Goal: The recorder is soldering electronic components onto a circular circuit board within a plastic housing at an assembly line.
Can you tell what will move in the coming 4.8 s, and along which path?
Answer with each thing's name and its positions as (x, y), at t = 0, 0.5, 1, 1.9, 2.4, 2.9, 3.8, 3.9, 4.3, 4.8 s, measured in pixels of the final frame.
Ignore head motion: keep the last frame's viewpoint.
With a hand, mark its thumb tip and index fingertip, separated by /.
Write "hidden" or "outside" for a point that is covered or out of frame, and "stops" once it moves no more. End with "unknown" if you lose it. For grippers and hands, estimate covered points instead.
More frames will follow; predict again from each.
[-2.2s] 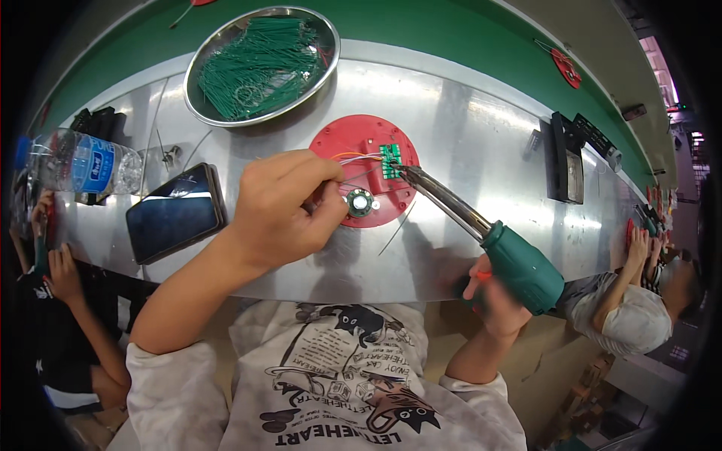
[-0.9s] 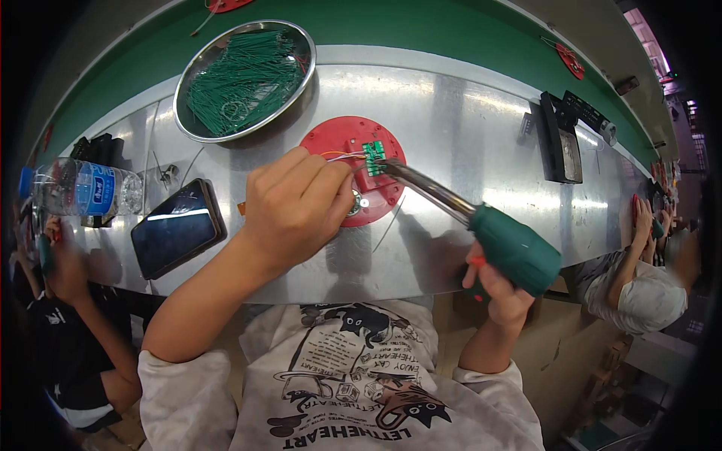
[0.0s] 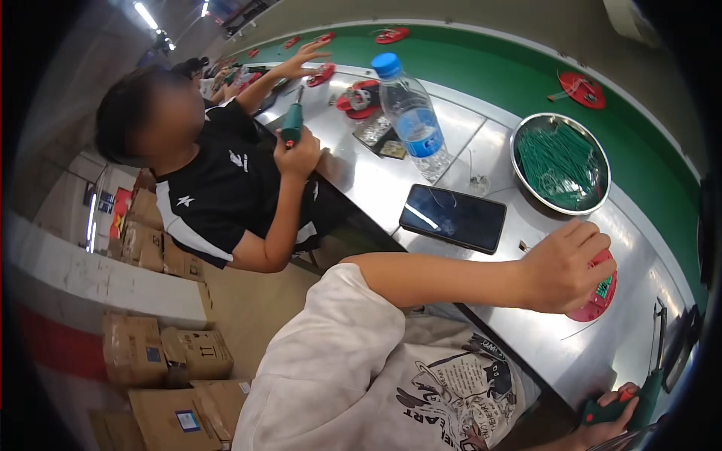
green soldering gun: (648, 395) (654, 394) (644, 396) (635, 413) (631, 411) (637, 406) (642, 420) (651, 402) (645, 412) (645, 404)
red round housing with circuit board: (581, 89) (581, 89) (581, 89) (581, 89) (640, 135) (648, 143) (630, 269) (611, 267) (606, 287) (595, 274)
left hand: (589, 286)/(606, 266) (624, 132)/(627, 78) (181, 100)/(164, 86) (528, 14)/outside (644, 136)/(629, 122) (648, 132)/(637, 124) (640, 231)/(635, 223) (624, 244)/(619, 233) (612, 282)/(622, 269) (599, 278)/(614, 252)
right hand: (635, 399)/(636, 388) (643, 390)/(640, 381) (635, 395)/(631, 384) (624, 409)/(634, 393) (620, 409)/(626, 394) (626, 403)/(628, 391) (636, 402)/(638, 388) (640, 400)/(639, 386) (642, 406)/(639, 392) (637, 402)/(634, 390)

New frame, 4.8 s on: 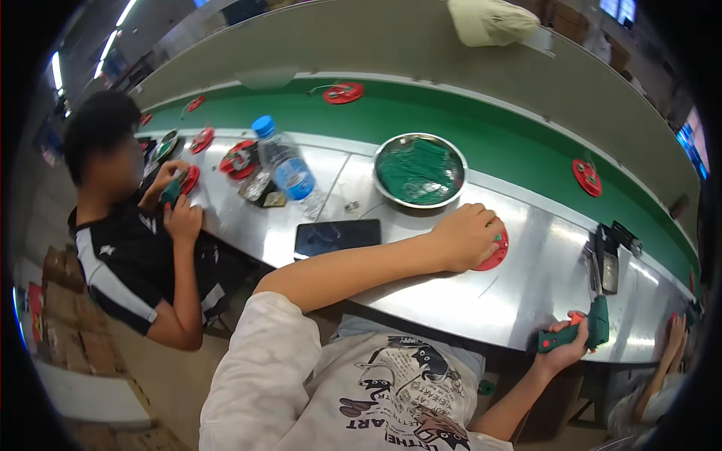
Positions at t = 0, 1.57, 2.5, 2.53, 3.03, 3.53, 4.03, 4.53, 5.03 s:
left hand: (494, 248)/(500, 224) (175, 299)/(155, 284) (391, 114)/(385, 87) (398, 118)/(395, 91) (476, 271)/(484, 233) (466, 241)/(470, 226) (436, 166)/(441, 162) (440, 160)/(445, 158) (447, 158)/(450, 157)
right hand: (588, 322)/(578, 317) (590, 320)/(580, 313) (585, 327)/(575, 319) (584, 327)/(575, 319) (584, 321)/(577, 309) (579, 335)/(576, 324) (582, 318)/(571, 311) (589, 314)/(578, 305) (593, 331)/(584, 316)

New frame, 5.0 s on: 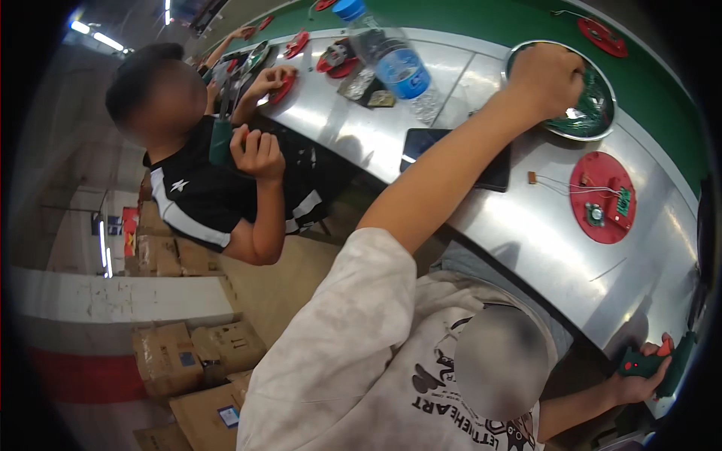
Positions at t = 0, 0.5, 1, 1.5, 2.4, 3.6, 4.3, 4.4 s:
green soldering gun: hidden (676, 355) (673, 357) (680, 343) (665, 358) (653, 306) (656, 316) (656, 316)
left hand: (574, 74)/(576, 73) (548, 62)/(545, 54) (568, 94)/(570, 87) (589, 73)/(592, 72) (595, 169)/(601, 166) (596, 196)/(596, 191) (594, 200)/(602, 190) (594, 200)/(603, 190)
right hand: (669, 358)/(670, 333) (666, 359)/(668, 331) (664, 354)/(666, 328) (670, 341)/(669, 321) (644, 361)/(650, 333) (630, 319)/(639, 291) (633, 323)/(645, 294) (633, 324)/(647, 293)

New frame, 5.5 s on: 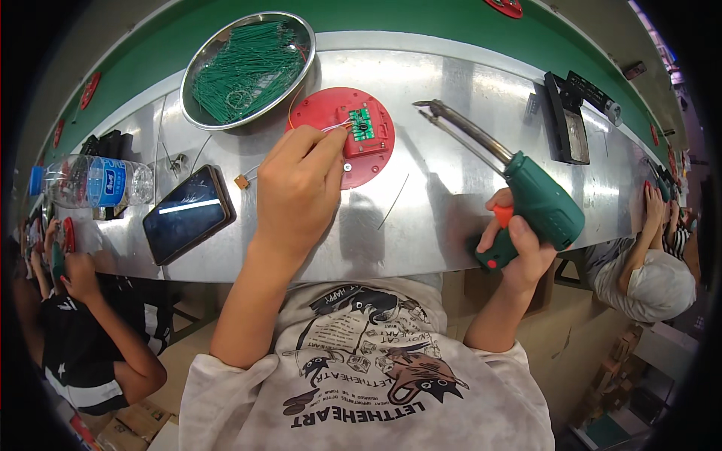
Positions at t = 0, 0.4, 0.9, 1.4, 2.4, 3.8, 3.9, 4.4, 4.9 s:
green soldering gun: (541, 198) (590, 205) (590, 223) (588, 244) (598, 219) (591, 215) (591, 216) (539, 240) (518, 247)
red round housing with circuit board: (347, 136) (361, 134) outside (590, 69) stops
red round housing with circuit board: (504, 6) (504, 6) (504, 6) (534, 34) (390, 160) stops
left hand: (338, 152)/(343, 133) (331, 149)/(329, 126) outside (529, 27)/(525, 23) (306, 66)/(304, 57) (270, 33)/(280, 25) (306, 72)/(311, 59) (381, 167)/(384, 162) (380, 168)/(385, 159)
right hand: (518, 219)/(514, 178) (574, 213)/(566, 185) (578, 230)/(565, 203) (572, 247)/(562, 229) (587, 217)/(575, 203) (580, 218)/(570, 201) (580, 221)/(571, 201) (515, 258)/(518, 221) (492, 265)/(495, 238)

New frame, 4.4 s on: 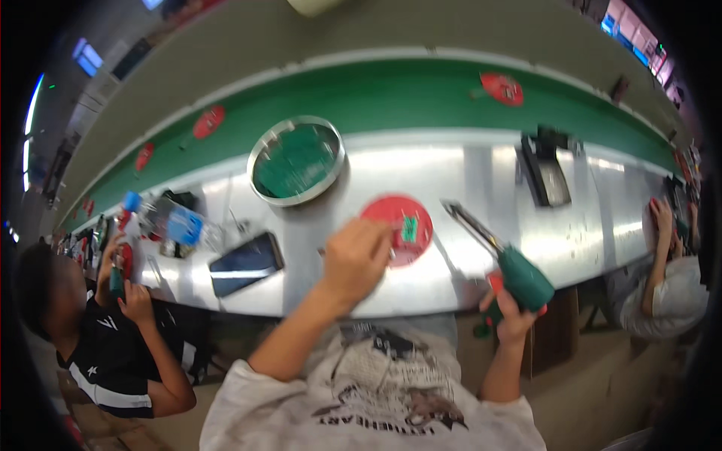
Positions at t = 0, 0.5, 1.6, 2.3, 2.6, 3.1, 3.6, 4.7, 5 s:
green soldering gun: (522, 276) (501, 284) (526, 263) (535, 254) (522, 282) (499, 286) (499, 274) (560, 233) (567, 236)
left hand: (385, 234)/(386, 231) (385, 236)/(387, 228) (390, 232)/(392, 225) (386, 235)/(386, 229) (361, 227)/(364, 218) (384, 235)/(387, 227) (384, 235)/(388, 226) (385, 242)/(389, 233) (394, 248)/(407, 211)
right hand: (501, 294)/(503, 265) (481, 302)/(480, 280) (502, 282)/(502, 252) (519, 271)/(517, 241) (498, 302)/(494, 273) (477, 305)/(476, 283) (478, 298)/(477, 274) (552, 242)/(530, 241) (560, 244)/(542, 239)

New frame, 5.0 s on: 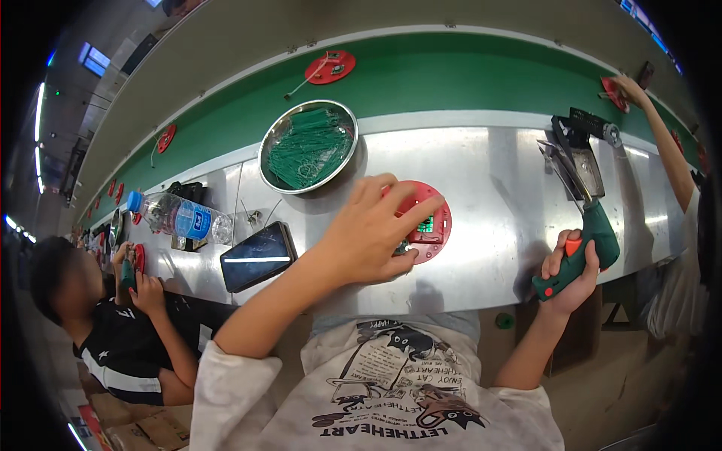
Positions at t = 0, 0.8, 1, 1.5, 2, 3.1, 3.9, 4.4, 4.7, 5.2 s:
green soldering gun: (599, 233) (588, 227) (593, 225) (593, 222) (595, 225) (554, 255) (513, 271) (532, 259) (532, 259) (539, 272)
red round housing with circuit board: (414, 222) (453, 35) (453, 35) (453, 35) (453, 35) (453, 35) hidden hidden hidden hidden
red round housing with circuit board: (329, 67) (355, 68) (377, 53) (396, 233) (381, 228) stops
left hand: (415, 240)/(429, 200) (349, 58)/(339, 62) (370, 47)/(364, 52) (385, 222)/(378, 213) (322, 142)/(327, 137) (376, 238)/(379, 228) (378, 236)/(378, 226) (379, 236)/(379, 226) (379, 237)/(378, 228) (349, 231)/(355, 210)
right hand: (592, 241)/(573, 235) (581, 233)/(564, 231) (587, 233)/(569, 229) (585, 232)/(565, 227) (587, 234)/(568, 228) (533, 279)/(528, 244) (489, 304)/(492, 262) (510, 289)/(503, 258) (511, 287)/(504, 257) (512, 295)/(507, 265)

